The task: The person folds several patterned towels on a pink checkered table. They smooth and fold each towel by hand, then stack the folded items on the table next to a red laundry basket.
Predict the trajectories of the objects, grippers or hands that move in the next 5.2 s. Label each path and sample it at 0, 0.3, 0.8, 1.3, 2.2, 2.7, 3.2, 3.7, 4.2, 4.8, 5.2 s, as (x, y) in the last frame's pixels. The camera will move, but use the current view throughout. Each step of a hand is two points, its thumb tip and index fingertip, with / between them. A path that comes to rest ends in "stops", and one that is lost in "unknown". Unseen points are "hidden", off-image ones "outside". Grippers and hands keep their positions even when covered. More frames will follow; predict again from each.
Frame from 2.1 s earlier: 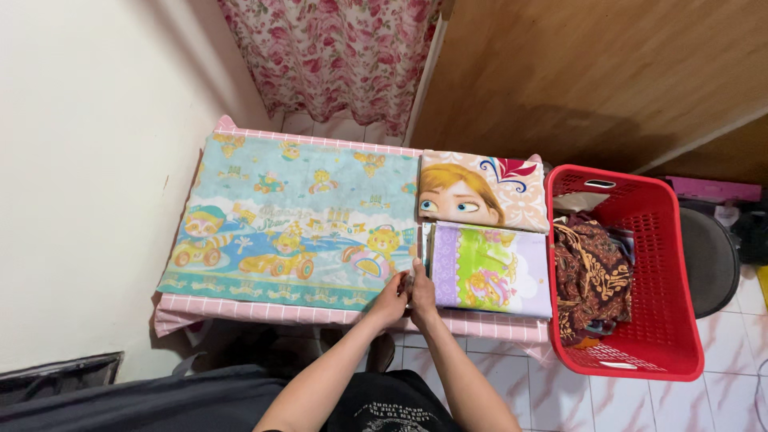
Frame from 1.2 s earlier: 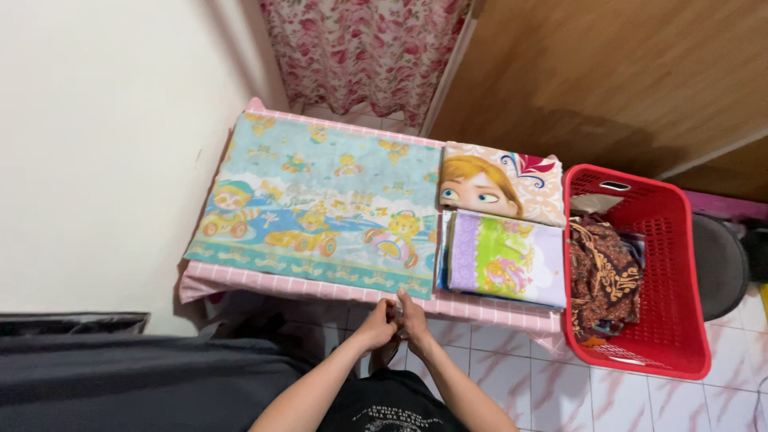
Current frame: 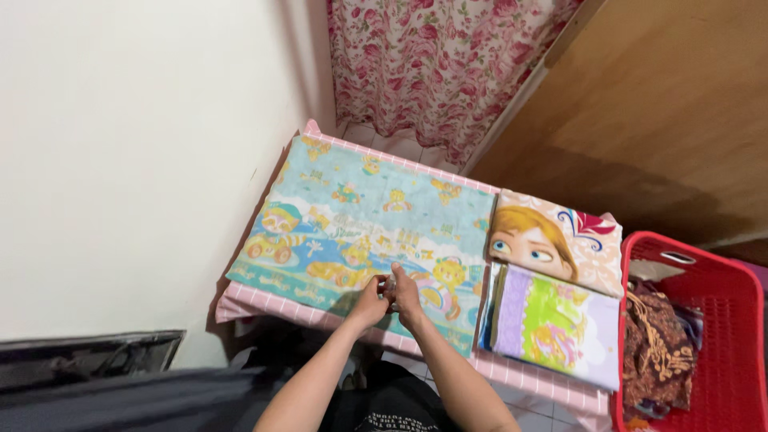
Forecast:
small clear spray bottle: (390, 288) (392, 244) (377, 210) (339, 195) (311, 212) (305, 259) (339, 305) (366, 306) (372, 252) (405, 239) (421, 273)
left hand: (394, 291)/(391, 277) (393, 248)/(391, 237) (377, 219)/(375, 206) (344, 199)/(340, 188) (318, 213)/(312, 206) (316, 263)/(305, 250) (350, 311)/(339, 297) (377, 312)/(367, 300) (378, 258)/(374, 246) (406, 241)/(409, 229) (423, 277)/(423, 264)
right hand: (397, 265)/(386, 283) (399, 222)/(389, 241) (382, 187)/(371, 208) (343, 170)/(336, 191) (309, 189)/(308, 212) (296, 235)/(302, 256) (335, 284)/(338, 306) (367, 284)/(365, 306) (376, 229)/(371, 250) (417, 217)/(403, 235) (435, 252)/(418, 269)

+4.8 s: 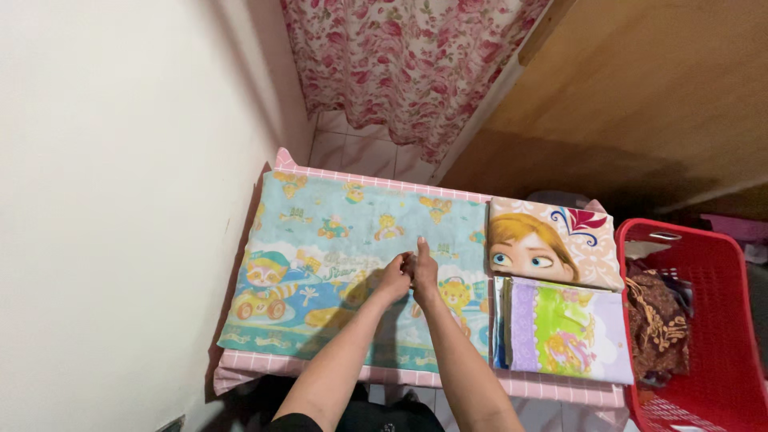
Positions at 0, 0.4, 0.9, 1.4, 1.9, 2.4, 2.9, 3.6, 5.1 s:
small clear spray bottle: (412, 264) (435, 299) (454, 373) (483, 397) (489, 325) (481, 275) (513, 277) (553, 265) (547, 256)
left hand: (412, 266)/(413, 251) (435, 300)/(433, 286) (454, 372)/(447, 354) (483, 392)/(479, 372) (485, 324)/(482, 306) (477, 279)/(476, 262) (502, 277)/(496, 273) (521, 304)/(515, 288) (451, 345)/(426, 342)
right hand: (423, 242)/(409, 262) (446, 276)/(430, 295) (456, 345)/(447, 364) (491, 369)/(473, 381) (498, 300)/(479, 315) (493, 255)/(478, 265) (505, 290)/(508, 277) (544, 275)/(548, 272) (480, 330)/(478, 329)

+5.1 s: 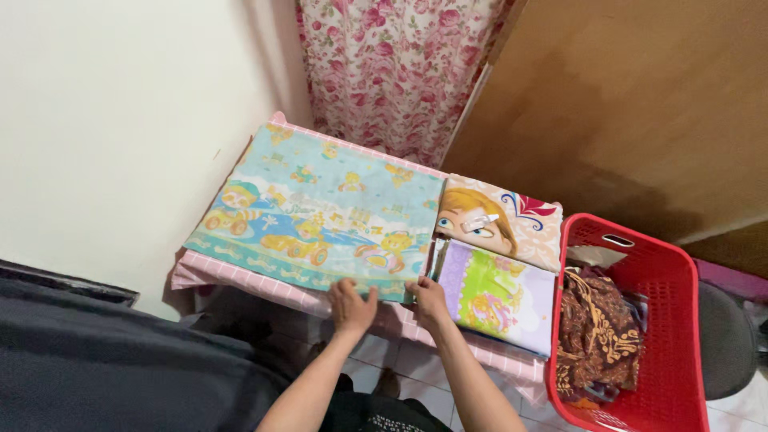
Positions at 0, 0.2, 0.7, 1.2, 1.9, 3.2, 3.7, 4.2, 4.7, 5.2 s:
left hand: (375, 284)/(352, 277) (312, 263)/(303, 275) (210, 235)/(216, 235) (187, 236)/(189, 235) (329, 246)/(328, 239) (331, 250)/(332, 240) (315, 239)/(316, 230) (304, 234)/(304, 227) (298, 234)/(298, 226) (291, 231)/(291, 224)
right hand: (408, 281)/(407, 281) (414, 275)/(414, 274) (443, 284)/(441, 283) (422, 304)/(424, 307) (341, 244)/(344, 241) (360, 235)/(355, 223) (385, 191)/(382, 180) (379, 180)/(373, 176) (375, 172)/(370, 173) (370, 171)/(370, 171)

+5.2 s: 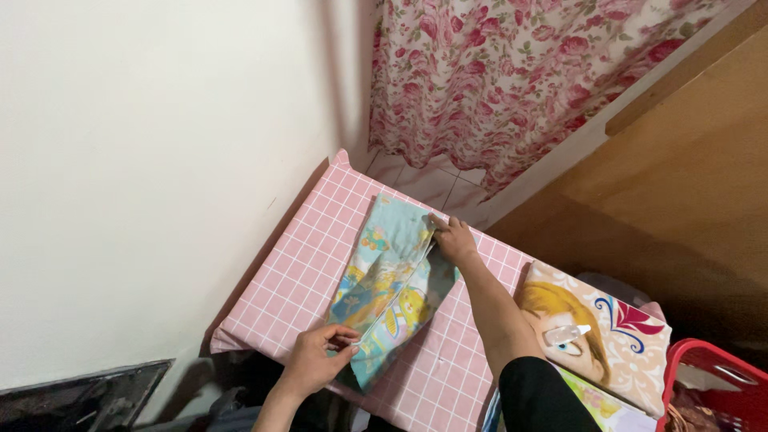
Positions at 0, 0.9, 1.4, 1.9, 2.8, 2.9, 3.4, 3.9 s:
teal cartoon-print towel: (391, 288) (380, 280) (419, 290) (392, 343) (389, 314) stops
left hand: (356, 349)/(356, 335) (289, 273)/(286, 259) (293, 278)/(294, 264) (315, 238)/(316, 227) (328, 224)/(328, 219) (328, 223)/(327, 219) (333, 217)/(330, 209) (400, 327)/(401, 296)
right hand: (440, 241)/(439, 239) (511, 233)/(509, 227) (557, 350)/(563, 349) (524, 327)/(529, 323) (490, 289)/(491, 287) (489, 287)/(492, 285) (493, 280)/(504, 276) (409, 327)/(424, 300)

